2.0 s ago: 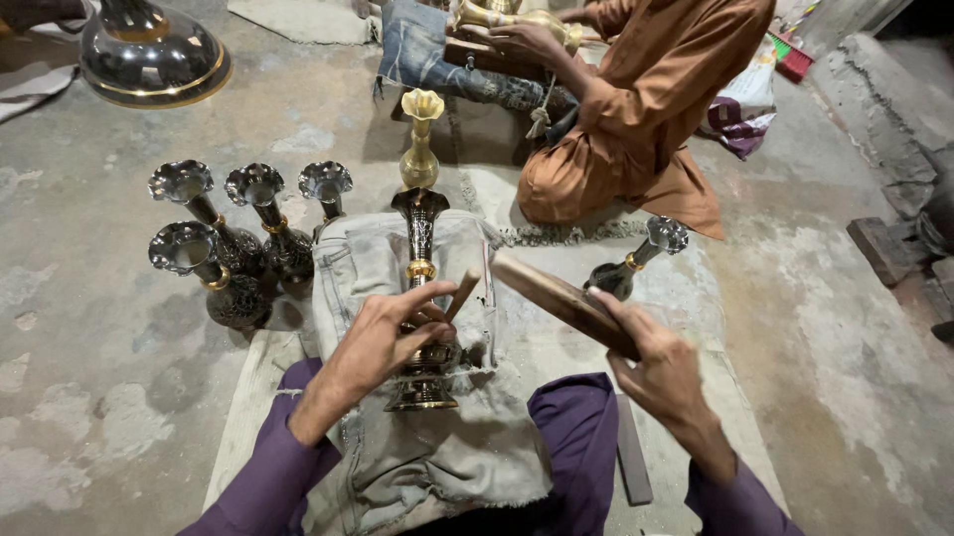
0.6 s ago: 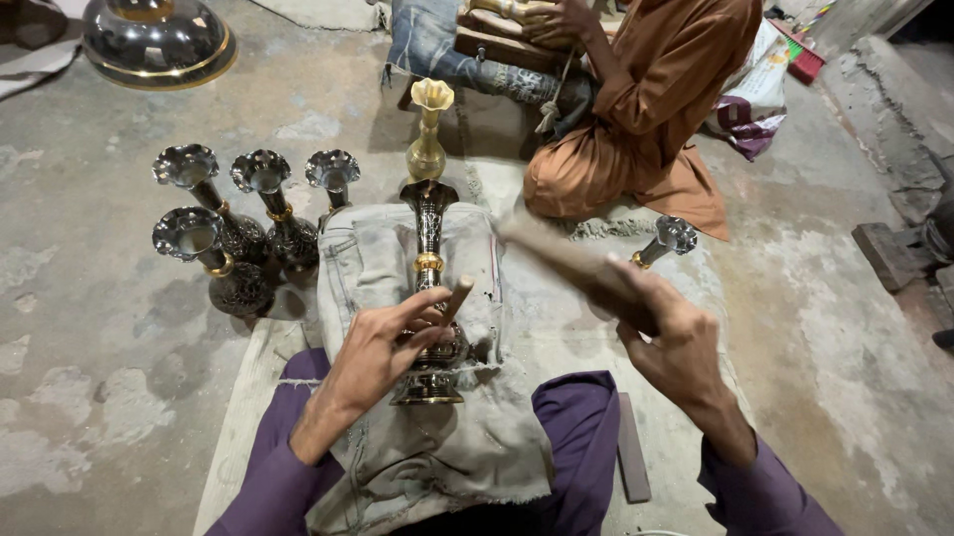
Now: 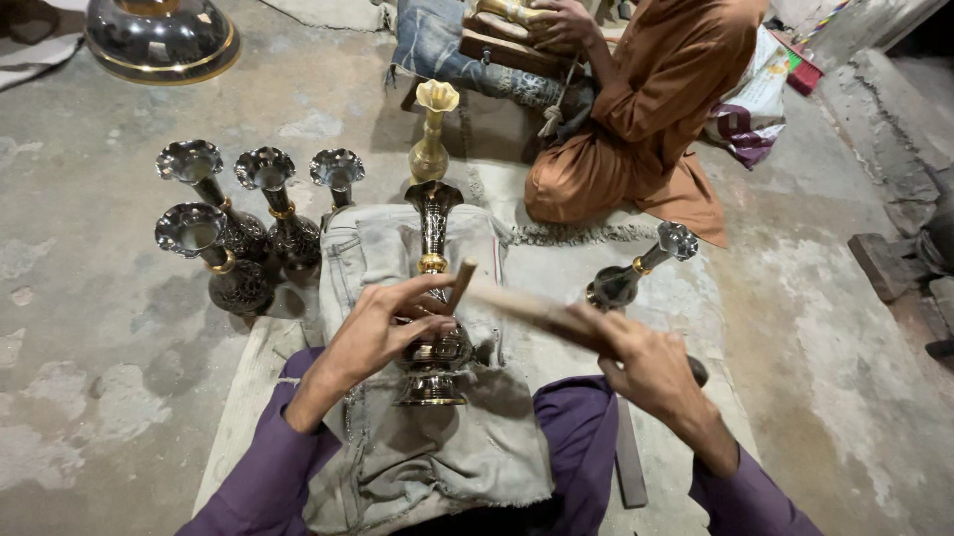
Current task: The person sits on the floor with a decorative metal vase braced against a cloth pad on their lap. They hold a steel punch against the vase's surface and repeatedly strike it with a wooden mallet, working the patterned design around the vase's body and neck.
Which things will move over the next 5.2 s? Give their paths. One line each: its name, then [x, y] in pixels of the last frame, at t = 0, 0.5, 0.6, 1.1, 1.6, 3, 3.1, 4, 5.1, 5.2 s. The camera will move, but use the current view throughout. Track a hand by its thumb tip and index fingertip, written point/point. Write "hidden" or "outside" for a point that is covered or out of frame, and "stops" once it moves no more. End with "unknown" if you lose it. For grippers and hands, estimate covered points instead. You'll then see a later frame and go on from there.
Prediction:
wooden mallet: [574, 326] [590, 283] [595, 257] [586, 257] [587, 292] [582, 272] [578, 255] [570, 264] [577, 252] [569, 237]
slim engraving punch: [458, 290] [465, 296] [463, 297] [452, 303] [445, 301] [443, 299] [439, 299] [433, 286] [433, 294] [432, 294]
left hand: [443, 319]/[453, 273] [447, 329]/[463, 279] [448, 332]/[463, 282] [441, 332]/[450, 286] [438, 330]/[444, 285] [433, 330]/[439, 284] [433, 331]/[436, 285] [429, 321]/[432, 276] [421, 326]/[427, 283] [421, 326]/[424, 283]
right hand: [608, 356]/[578, 295] [621, 316]/[609, 258] [618, 314]/[612, 251] [610, 304]/[605, 244] [617, 311]/[595, 255] [603, 286]/[580, 230] [600, 280]/[574, 220] [601, 302]/[575, 241] [596, 284]/[559, 216] [598, 276]/[564, 205]

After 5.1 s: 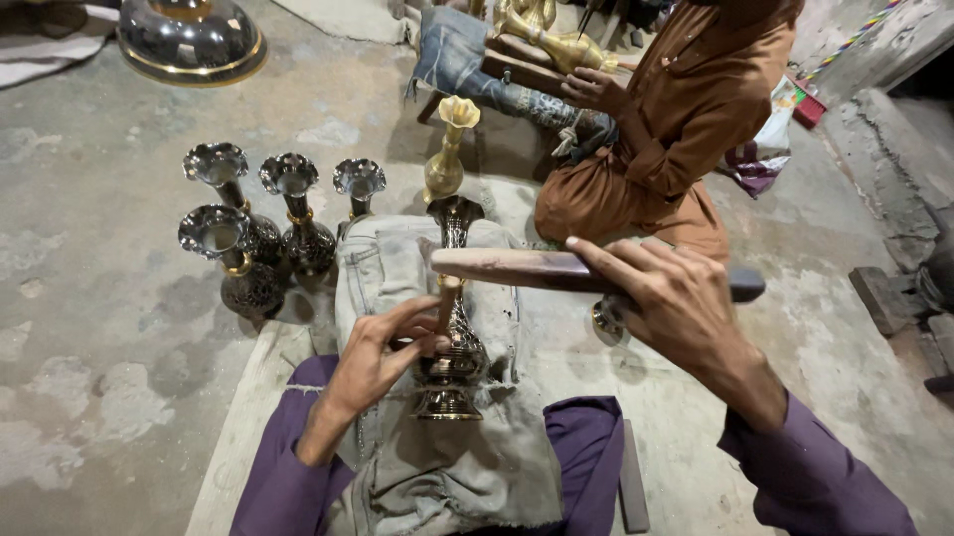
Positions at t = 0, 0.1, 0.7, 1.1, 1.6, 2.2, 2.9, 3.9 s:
wooden mallet: [593, 272] [586, 258] [556, 216] [495, 356] [450, 386] [589, 370] [588, 317] [602, 300]
slim engraving punch: [446, 307] [444, 306] [425, 313] [312, 327] [308, 328] [416, 298] [499, 315] [499, 318]
left hand: [432, 338]/[440, 295] [431, 339]/[437, 295] [428, 344]/[425, 302] [340, 349]/[315, 317] [333, 354]/[306, 323] [428, 334]/[419, 289] [482, 342]/[502, 300] [482, 341]/[500, 302]
right hand: [611, 305]/[578, 237] [612, 298]/[583, 226] [595, 287]/[569, 224] [505, 401]/[516, 365] [465, 419]/[473, 386] [518, 396]/[539, 388] [560, 381]/[572, 373] [579, 362]/[593, 355]

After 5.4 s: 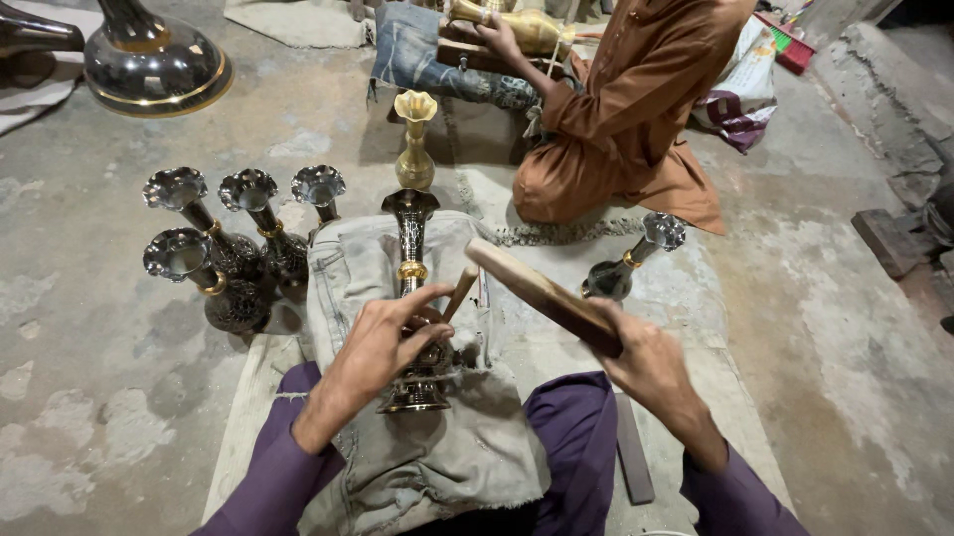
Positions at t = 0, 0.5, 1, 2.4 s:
wooden mallet: [555, 302] [594, 260] [574, 253] [579, 258]
right hand: [592, 344]/[594, 302] [593, 333]/[598, 279] [593, 315]/[590, 260] [597, 322]/[593, 262]

